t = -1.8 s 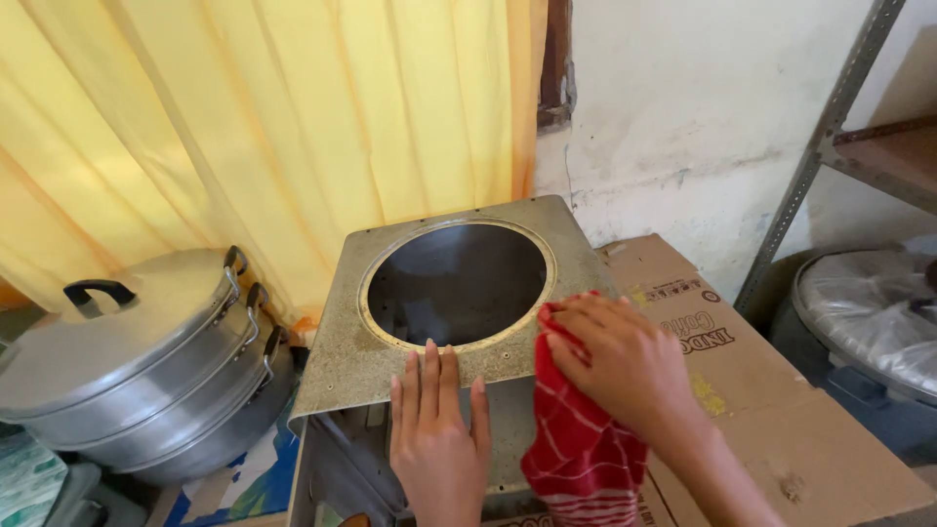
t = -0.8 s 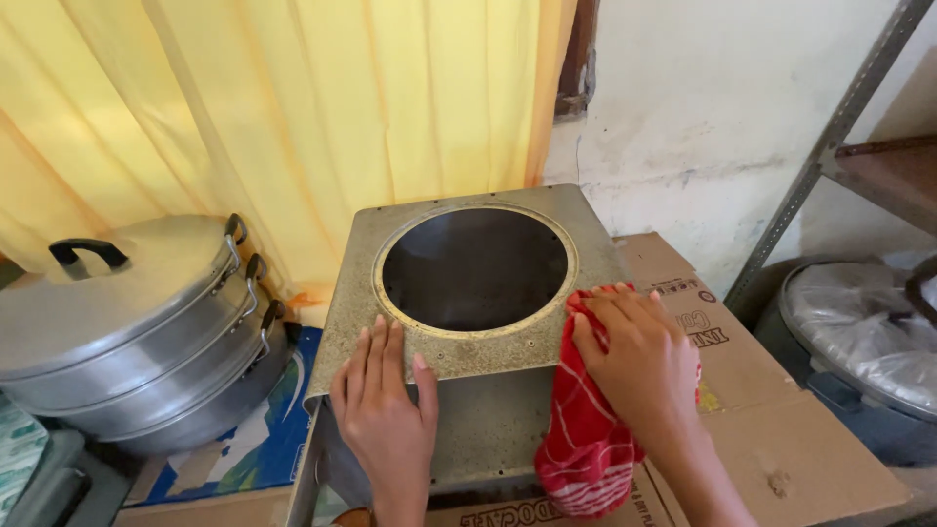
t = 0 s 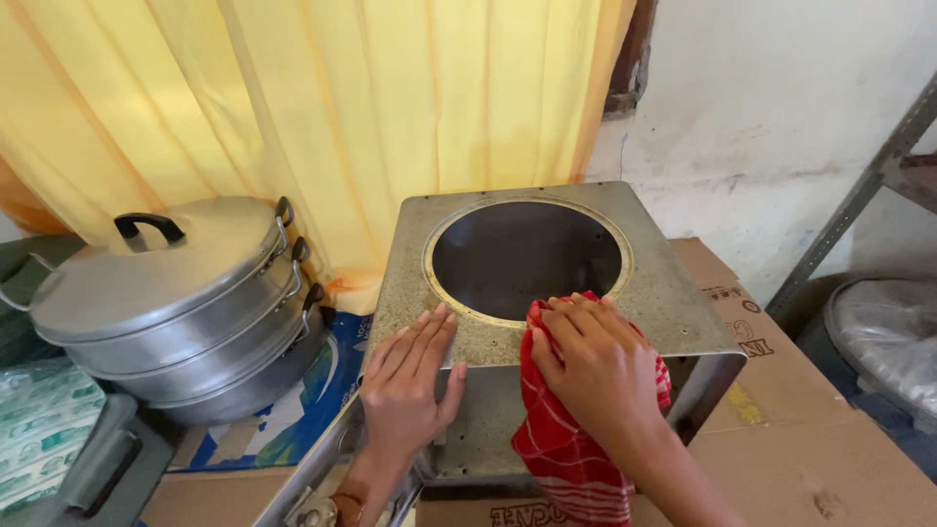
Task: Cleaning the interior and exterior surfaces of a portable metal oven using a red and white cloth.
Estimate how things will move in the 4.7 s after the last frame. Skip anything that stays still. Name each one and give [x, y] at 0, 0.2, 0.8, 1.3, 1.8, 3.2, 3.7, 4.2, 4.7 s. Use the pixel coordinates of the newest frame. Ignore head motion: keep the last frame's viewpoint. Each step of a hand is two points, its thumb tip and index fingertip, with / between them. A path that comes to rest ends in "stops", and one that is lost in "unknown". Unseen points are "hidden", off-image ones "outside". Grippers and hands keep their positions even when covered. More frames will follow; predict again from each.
red and white checked cloth: [571, 417] [525, 406] [527, 427] [498, 421] [519, 415] [516, 412] [694, 426] [647, 431] [735, 426]
left hand: [458, 355]/[448, 316] [462, 375]/[442, 318] [455, 369]/[416, 325] [428, 361]/[408, 326] [466, 377]/[391, 329] [433, 363]/[407, 320] [496, 366]/[439, 323] [572, 307]/[538, 272] [569, 305]/[545, 296]
right hand: [533, 329]/[542, 314] [482, 333]/[495, 317] [502, 344]/[509, 326] [432, 339]/[440, 325] [479, 335]/[485, 321] [463, 367]/[451, 340] [623, 350]/[623, 334] [591, 363]/[588, 340] [694, 344]/[699, 328]

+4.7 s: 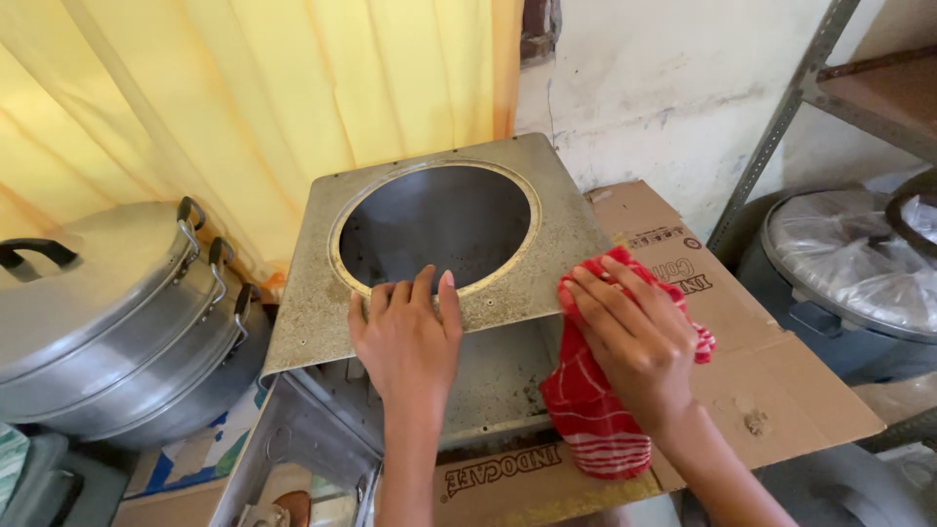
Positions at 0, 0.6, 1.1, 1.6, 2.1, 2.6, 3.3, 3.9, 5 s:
red and white checked cloth: [603, 378] [594, 383] [522, 400] [567, 387] [419, 425] [516, 390] [437, 406] [386, 398] [419, 411]
left hand: [444, 277]/[428, 269] [444, 289]/[430, 276] [401, 294]/[375, 262] [297, 323]/[274, 303] [295, 334]/[275, 301] [321, 331]/[276, 305] [300, 354]/[286, 303] [278, 355]/[267, 302] [325, 328]/[278, 306]
right hand: [565, 300]/[565, 284] [565, 301]/[566, 288] [458, 340]/[445, 313] [532, 309]/[533, 297] [362, 355]/[344, 332] [462, 321]/[456, 307] [403, 346]/[386, 324] [310, 364]/[294, 337] [369, 352]/[352, 325]

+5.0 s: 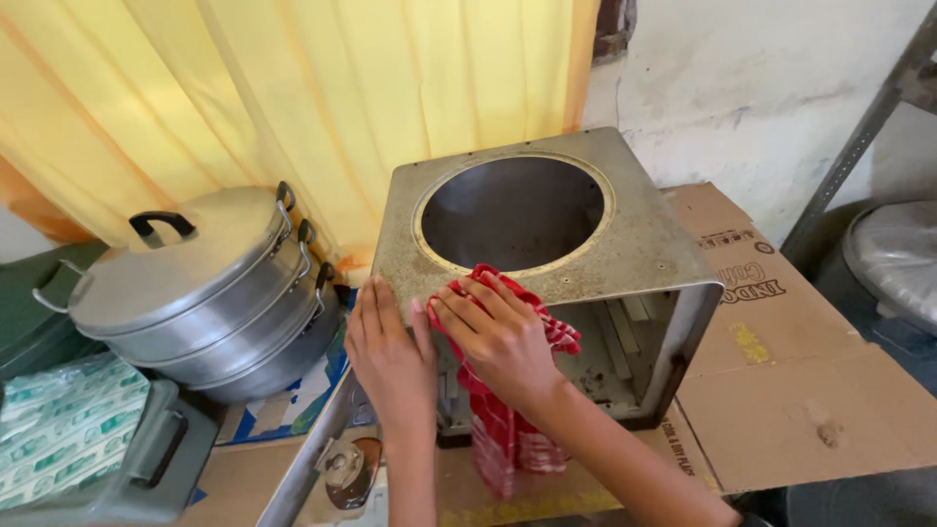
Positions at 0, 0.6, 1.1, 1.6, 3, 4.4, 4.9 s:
red and white checked cloth: [501, 381] [678, 355] [625, 372] [682, 347] [637, 370] [688, 354] [546, 357]
left hand: [416, 303]/[377, 281] [471, 289]/[420, 268] [520, 303]/[509, 273] [518, 296]/[508, 267] [537, 310]/[517, 274] [456, 292]/[415, 276] [442, 302]/[421, 273]
right hand: [457, 325]/[444, 298] [622, 290]/[622, 275] [574, 309]/[565, 285] [626, 289]/[625, 274] [603, 306]/[594, 280] [635, 291]/[637, 275] [485, 328]/[474, 301]

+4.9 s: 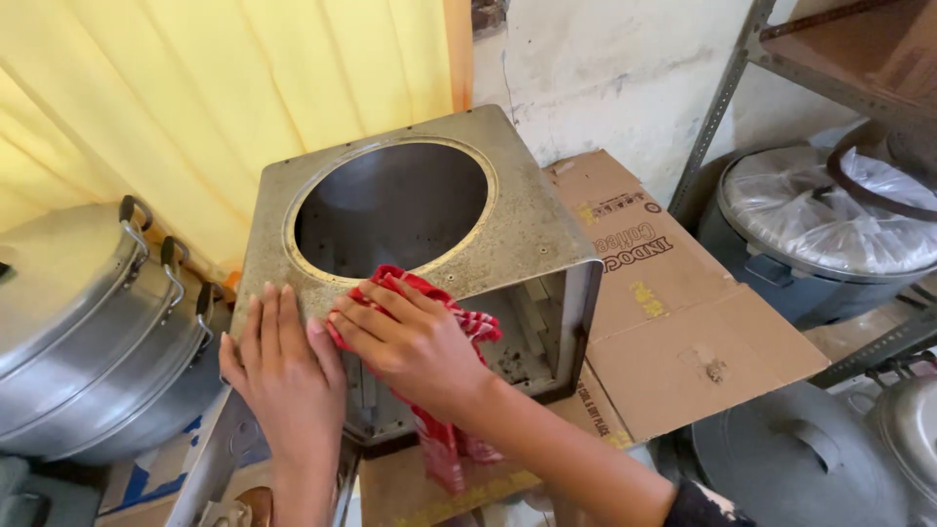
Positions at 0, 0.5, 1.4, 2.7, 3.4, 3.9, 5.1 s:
red and white checked cloth: [432, 366] [536, 349] [505, 363] [406, 391] [380, 414] [375, 425] [534, 328]
left hand: [312, 321]/[283, 290] [323, 337]/[288, 302] [326, 336]/[273, 308] [278, 341]/[262, 313] [272, 343]/[255, 316] [278, 343]/[255, 316] [480, 306]/[467, 271]
right hand: [360, 345]/[342, 317] [484, 288]/[479, 273] [472, 286]/[465, 271] [338, 370]/[319, 345] [329, 371]/[309, 351] [350, 371]/[319, 341] [568, 293]/[579, 267]

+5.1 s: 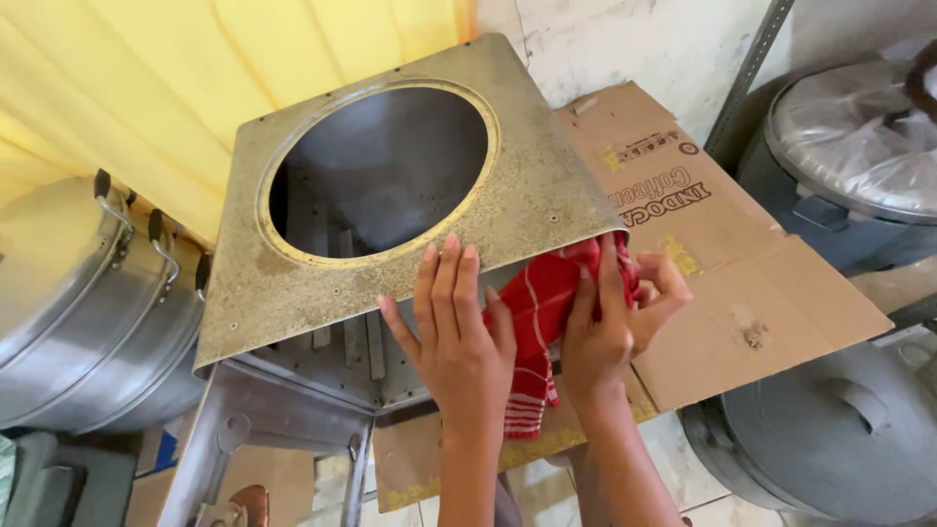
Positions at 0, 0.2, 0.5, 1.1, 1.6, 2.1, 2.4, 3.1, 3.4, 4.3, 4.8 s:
red and white checked cloth: [549, 315] [546, 320] [541, 316] [511, 367] [441, 389] [491, 357] [471, 348] [479, 347] [462, 352] [490, 372] [455, 386]
left hand: [486, 291]/[469, 253] [485, 288]/[467, 250] [487, 287]/[461, 250] [531, 388]/[518, 345] [441, 413]/[435, 374] [478, 382]/[477, 342] [457, 356]/[452, 314] [466, 354]/[466, 318] [449, 352]/[444, 322] [486, 397]/[487, 359] [449, 398]/[446, 376]
right hand: [590, 273]/[604, 244] [580, 308]/[598, 284] [577, 297]/[593, 268] [563, 371]/[557, 337] [482, 387]/[471, 358] [518, 349]/[517, 329] [480, 347]/[465, 311] [493, 340]/[481, 319] [473, 345]/[454, 323] [520, 389]/[510, 371] [485, 395]/[468, 377]

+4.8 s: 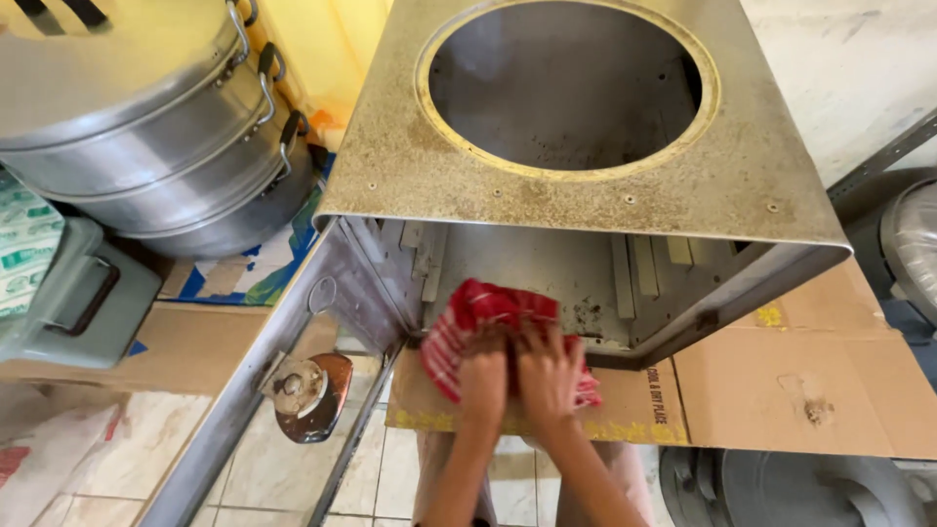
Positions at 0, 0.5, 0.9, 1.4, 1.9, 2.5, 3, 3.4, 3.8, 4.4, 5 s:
red and white checked cloth: [501, 340] [554, 345] [472, 342] [572, 345] [475, 336] [574, 352] [474, 341] [535, 346] [560, 345] [490, 346] [529, 352]
left hand: [490, 348]/[493, 327] [548, 354]/[555, 330] [459, 351]/[459, 329] [576, 354]/[578, 331] [452, 347]/[455, 327] [573, 355]/[577, 335] [451, 351]/[457, 339] [522, 351]/[524, 335] [548, 355]/[552, 344] [479, 347]/[480, 334] [516, 352]/[516, 346]
right hand: [529, 359]/[518, 336] [575, 362]/[572, 338] [483, 359]/[477, 338] [602, 368]/[598, 336] [492, 356]/[479, 338] [608, 374]/[598, 344] [485, 366]/[477, 346] [558, 376]/[550, 338] [583, 364]/[576, 345] [510, 378]/[504, 342] [553, 366]/[545, 348]

